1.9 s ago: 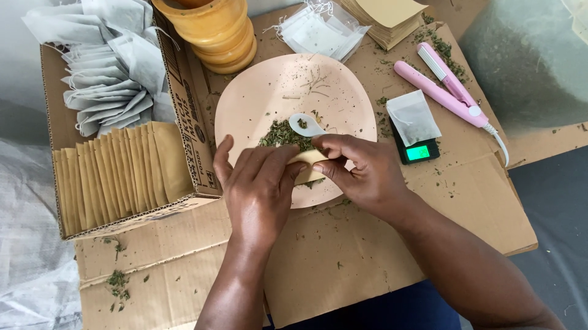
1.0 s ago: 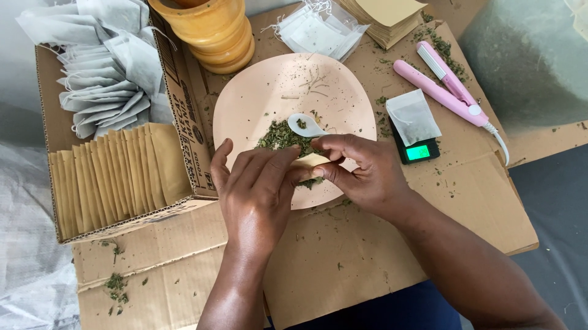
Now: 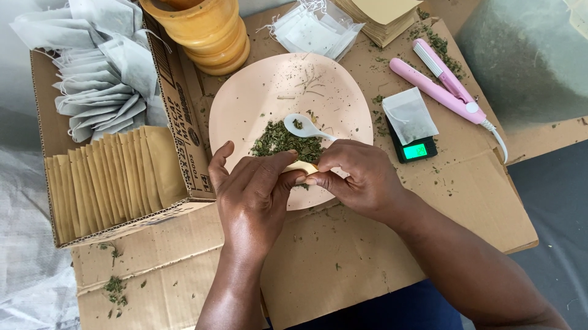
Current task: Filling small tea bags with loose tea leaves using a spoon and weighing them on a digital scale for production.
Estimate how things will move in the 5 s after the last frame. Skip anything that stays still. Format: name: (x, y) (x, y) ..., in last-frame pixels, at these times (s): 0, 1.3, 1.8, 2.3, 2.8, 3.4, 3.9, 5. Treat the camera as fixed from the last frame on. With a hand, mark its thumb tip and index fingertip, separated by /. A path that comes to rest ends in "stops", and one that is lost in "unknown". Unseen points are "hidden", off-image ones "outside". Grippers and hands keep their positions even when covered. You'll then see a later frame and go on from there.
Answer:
left hand: (302, 166)/(295, 157) (283, 161)/(289, 162) (295, 162)/(298, 165) (295, 162)/(296, 158) (282, 161)/(295, 158) (267, 167)/(283, 157) (260, 163)/(279, 156) (258, 172)/(287, 155)
right hand: (309, 177)/(321, 169) (314, 178)/(314, 165) (310, 182)/(305, 164) (323, 164)/(320, 167) (323, 172)/(329, 178) (326, 166)/(333, 176) (323, 168)/(327, 174) (323, 168)/(309, 167)

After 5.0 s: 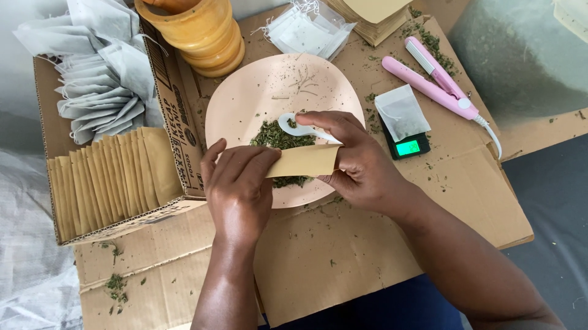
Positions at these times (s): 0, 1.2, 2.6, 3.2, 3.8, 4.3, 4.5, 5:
brown kraft paper pouch: (296, 161) (305, 164) (295, 166) (293, 158) (297, 149) (293, 153) (292, 155) (291, 161)
left hand: (251, 170)/(277, 152) (323, 204)/(296, 129) (287, 191)/(295, 128) (271, 186)/(264, 121) (265, 175)/(234, 104) (252, 146)/(246, 118) (252, 144)/(248, 120) (254, 144)/(256, 130)
right hand: (312, 163)/(298, 163) (310, 206)/(314, 162) (310, 169)/(308, 184) (313, 174)/(311, 173) (313, 168)/(315, 162) (307, 172)/(309, 169) (305, 175)/(307, 172) (305, 178)/(307, 177)

